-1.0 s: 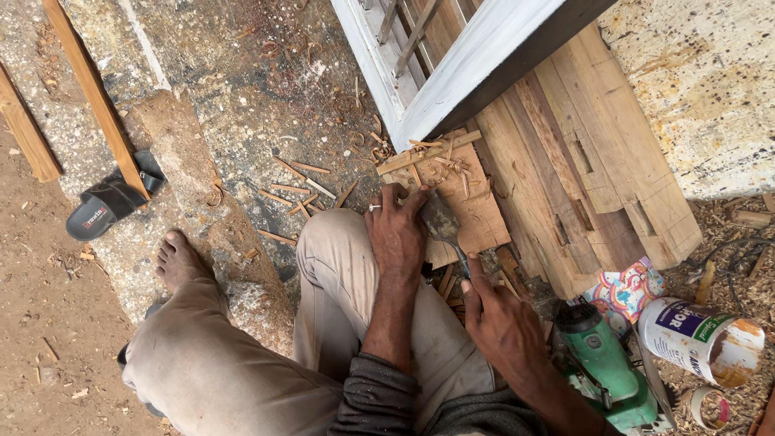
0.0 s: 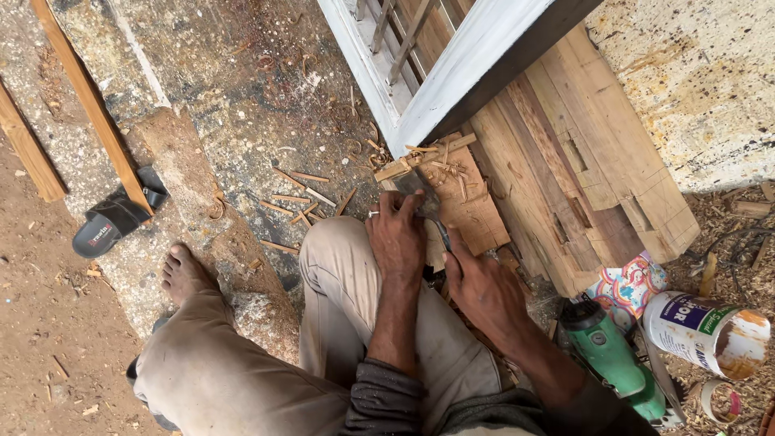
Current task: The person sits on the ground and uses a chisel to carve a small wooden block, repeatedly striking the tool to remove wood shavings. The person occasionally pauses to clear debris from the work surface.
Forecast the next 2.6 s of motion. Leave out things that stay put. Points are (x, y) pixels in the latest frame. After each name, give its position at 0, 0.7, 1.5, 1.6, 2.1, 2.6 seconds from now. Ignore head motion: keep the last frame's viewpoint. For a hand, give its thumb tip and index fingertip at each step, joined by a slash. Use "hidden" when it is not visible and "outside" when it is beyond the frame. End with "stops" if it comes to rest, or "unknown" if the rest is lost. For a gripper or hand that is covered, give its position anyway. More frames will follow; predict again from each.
wide metal chisel: (435, 220) (476, 253) (453, 250) (452, 247) (440, 234) (497, 247)
small wooden peg: hidden (416, 190) (412, 183) (413, 179) (412, 182) (399, 200)
left hand: (414, 214)/(420, 195) (427, 212)/(418, 206) (409, 216)/(422, 196) (409, 217)/(422, 196) (410, 215)/(421, 192) (410, 204)/(402, 194)
right hand: (450, 265)/(458, 233) (496, 292)/(503, 261) (465, 291)/(472, 258) (463, 292)/(470, 258) (448, 267)/(456, 233) (495, 292)/(494, 288)

